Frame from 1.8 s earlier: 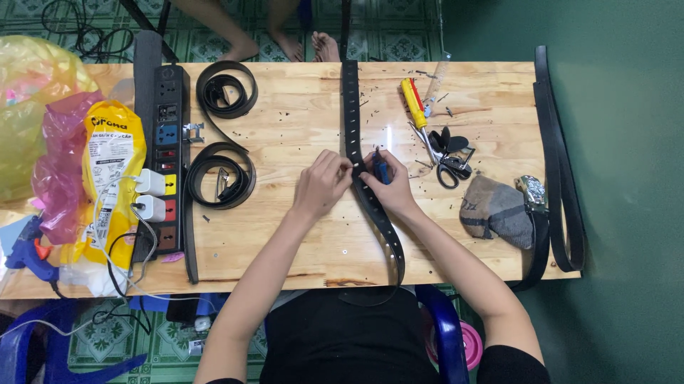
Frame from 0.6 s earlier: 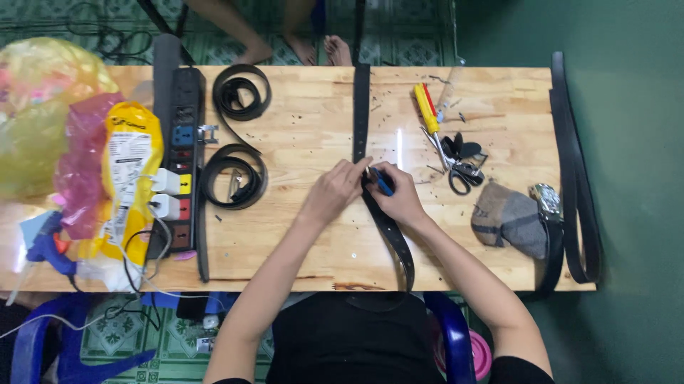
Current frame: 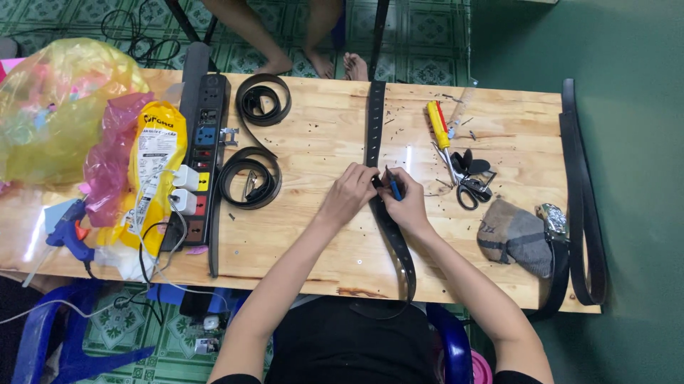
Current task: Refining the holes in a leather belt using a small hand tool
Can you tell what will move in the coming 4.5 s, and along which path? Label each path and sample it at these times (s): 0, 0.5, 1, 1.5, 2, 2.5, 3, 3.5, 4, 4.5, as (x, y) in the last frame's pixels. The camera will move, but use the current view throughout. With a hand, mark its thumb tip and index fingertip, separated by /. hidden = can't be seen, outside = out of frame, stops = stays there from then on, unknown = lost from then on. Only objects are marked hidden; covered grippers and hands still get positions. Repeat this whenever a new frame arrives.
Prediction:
black leather belt with punched holes: (376, 196) (376, 191) (385, 193) (375, 189) (371, 190) stops
small blue-handled cutting pliers: (394, 187) (396, 189) (411, 183) (402, 189) (396, 193) (396, 191) stops
left hand: (376, 182)/(380, 172) (350, 166)/(355, 162) (353, 171)/(358, 158) (375, 176)/(372, 174) (370, 174)/(367, 177) (374, 177)/(370, 168) (370, 175)/(370, 166) (372, 177)/(372, 174) stops
right hand: (380, 189)/(383, 180) (382, 192)/(387, 184) (388, 185)/(396, 175) (379, 189)/(387, 181) (375, 194)/(381, 183) (380, 187)/(382, 174) (388, 188)/(391, 164) (384, 187)/(392, 162) (383, 188)/(390, 168) (385, 191)/(391, 170)

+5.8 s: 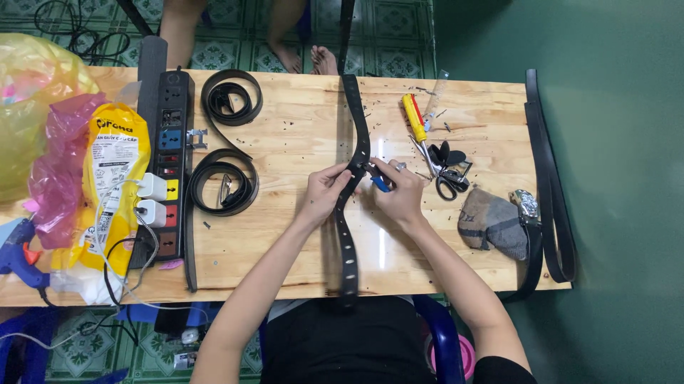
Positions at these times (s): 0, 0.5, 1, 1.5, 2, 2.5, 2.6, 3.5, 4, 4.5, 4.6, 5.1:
small blue-handled cutting pliers: (378, 178) (378, 176) (394, 173) (383, 179) (383, 180) (384, 178) (384, 179) (385, 179) (383, 181) (377, 186) stops
right hand: (376, 179)/(369, 163) (362, 183)/(361, 166) (379, 177)/(379, 158) (379, 179)/(379, 154) (377, 182)/(378, 157) (380, 181)/(380, 156) (380, 181)/(381, 156) (382, 181)/(380, 162) (383, 181)/(379, 163) (373, 187)/(370, 168) (372, 188)/(369, 169) (369, 192)/(365, 172)

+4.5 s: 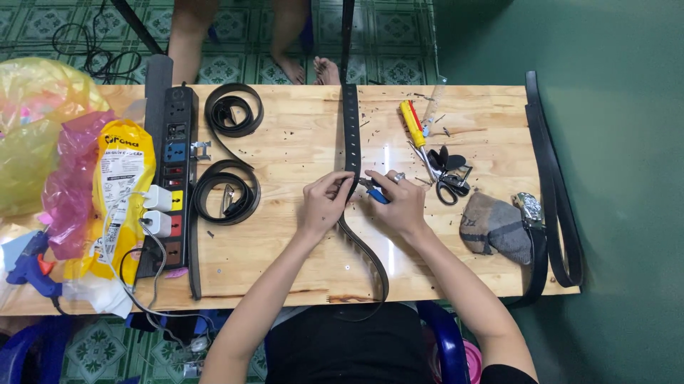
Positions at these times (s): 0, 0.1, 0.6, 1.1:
right hand: (370, 194)/(366, 175) (370, 195)/(366, 176) (367, 198)/(363, 178) (364, 207)/(358, 186)

